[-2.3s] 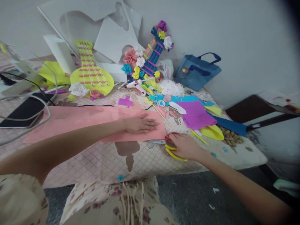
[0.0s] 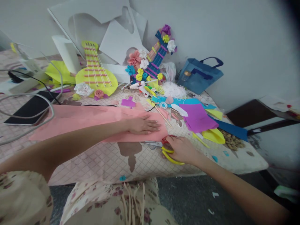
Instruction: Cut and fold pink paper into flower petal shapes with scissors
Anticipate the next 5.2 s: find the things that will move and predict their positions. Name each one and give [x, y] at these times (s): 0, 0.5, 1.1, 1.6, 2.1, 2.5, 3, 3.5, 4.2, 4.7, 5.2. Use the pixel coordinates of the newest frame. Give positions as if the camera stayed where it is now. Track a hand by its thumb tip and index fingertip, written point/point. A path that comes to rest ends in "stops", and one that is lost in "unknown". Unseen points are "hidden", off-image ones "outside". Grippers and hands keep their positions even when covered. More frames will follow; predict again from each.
scissors with yellow and red handles: [164, 147] [159, 146] [160, 146] [156, 146] [156, 146] [151, 146] [151, 146] [147, 146] [147, 147] [147, 146] [144, 145]
right hand: [164, 152]/[167, 144] [160, 152]/[163, 144] [159, 153]/[163, 144] [156, 153]/[160, 144] [155, 153]/[159, 143] [152, 152]/[155, 143] [152, 153]/[156, 143] [148, 153]/[151, 141] [148, 154]/[152, 143] [146, 156]/[151, 142] [143, 153]/[148, 142]

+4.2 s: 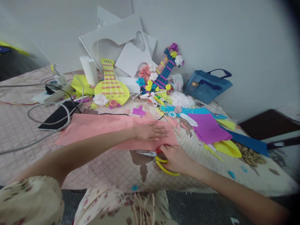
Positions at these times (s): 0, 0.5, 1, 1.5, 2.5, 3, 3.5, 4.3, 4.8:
scissors with yellow and red handles: [158, 156] [158, 156] [154, 154] [153, 156] [148, 155] [149, 156] [146, 154] [145, 156] [141, 154]
left hand: [158, 141]/[169, 137] [140, 143]/[152, 139] [141, 143]/[153, 140] [141, 143]/[152, 139] [130, 139]/[141, 134] [130, 139]/[141, 134] [129, 139]/[141, 134] [129, 137]/[139, 133] [126, 137]/[136, 133]
right hand: [159, 164]/[162, 153] [157, 165]/[161, 151] [154, 162]/[159, 151] [153, 162]/[157, 152] [148, 161]/[152, 151] [149, 162]/[152, 151] [146, 160]/[150, 151] [145, 162]/[149, 152] [140, 160]/[145, 150]

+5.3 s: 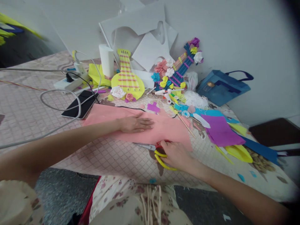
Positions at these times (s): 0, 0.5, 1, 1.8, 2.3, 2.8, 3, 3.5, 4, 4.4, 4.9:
scissors with yellow and red handles: [157, 150] [155, 149] [153, 149] [148, 147] [148, 148] [146, 146] [143, 146] [145, 147] [175, 138] [180, 123] [197, 121]
long pink paper sheet: [136, 126] [136, 125] [136, 125] [136, 125] [136, 125] [136, 125] [136, 125] [136, 125] [137, 126] [138, 127] [158, 130]
left hand: [144, 131]/[154, 128] [143, 131]/[153, 128] [143, 131]/[154, 129] [134, 129]/[145, 126] [134, 129]/[145, 126] [135, 129]/[145, 126] [135, 129]/[145, 125] [135, 129]/[144, 126] [134, 120]/[141, 116] [135, 113]/[137, 113] [148, 114]/[150, 114]
right hand: [158, 156]/[161, 146] [155, 154]/[160, 147] [155, 155]/[159, 147] [149, 154]/[154, 145] [150, 154]/[153, 145] [147, 153]/[152, 144] [143, 152]/[149, 142] [147, 153]/[151, 144] [176, 139]/[175, 134] [181, 126]/[181, 121] [198, 122]/[197, 118]

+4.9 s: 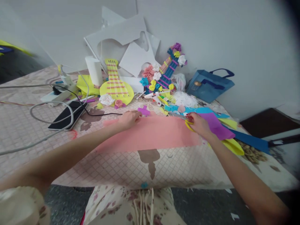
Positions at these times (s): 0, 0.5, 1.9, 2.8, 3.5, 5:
scissors with yellow and red handles: [187, 120] [178, 127] [179, 154] [180, 154] stops
long pink paper sheet: [149, 133] [153, 130] [158, 130] stops
left hand: [138, 119]/[140, 118] [142, 115]/[145, 113] [151, 141]/[151, 142] [150, 143]/[150, 144] [149, 144]/[150, 144] [151, 142]/[153, 142]
right hand: [187, 121]/[187, 117] [178, 129]/[179, 123] [180, 158]/[181, 151] [181, 158]/[182, 151] [182, 158]/[182, 151] [183, 158]/[184, 151]

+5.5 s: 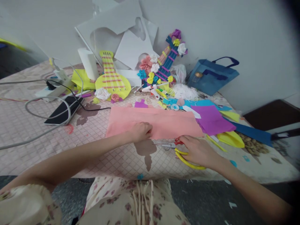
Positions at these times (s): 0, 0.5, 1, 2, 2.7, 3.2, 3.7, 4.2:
scissors with yellow and red handles: [177, 148] [177, 148] [173, 148] [171, 146] [167, 145] [161, 143] stops
left hand: [149, 135]/[149, 134] [147, 129]/[146, 129] [146, 128]/[145, 124] [147, 122]/[142, 123] [147, 123]/[142, 123] [147, 122]/[145, 121] [136, 134]/[148, 129] [135, 136]/[147, 130]
right hand: [179, 151]/[180, 144] [179, 151]/[179, 144] [175, 152]/[175, 145] [173, 152]/[173, 143] [170, 149]/[170, 142] [165, 147]/[164, 140] stops

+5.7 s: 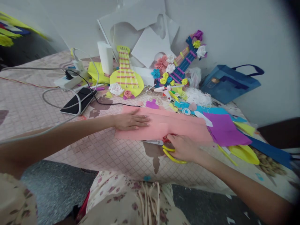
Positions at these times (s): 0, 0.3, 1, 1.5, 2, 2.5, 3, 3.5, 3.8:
scissors with yellow and red handles: [165, 145] [165, 145] [164, 144] [160, 144] [162, 145] [158, 144] [155, 144] [152, 143] [151, 144]
right hand: [166, 150]/[168, 142] [166, 151]/[170, 143] [165, 149]/[168, 142] [160, 150]/[163, 140] [161, 150]/[165, 141] [157, 150]/[161, 141] [156, 149]/[159, 140] [153, 147]/[157, 140] [152, 149]/[156, 140]

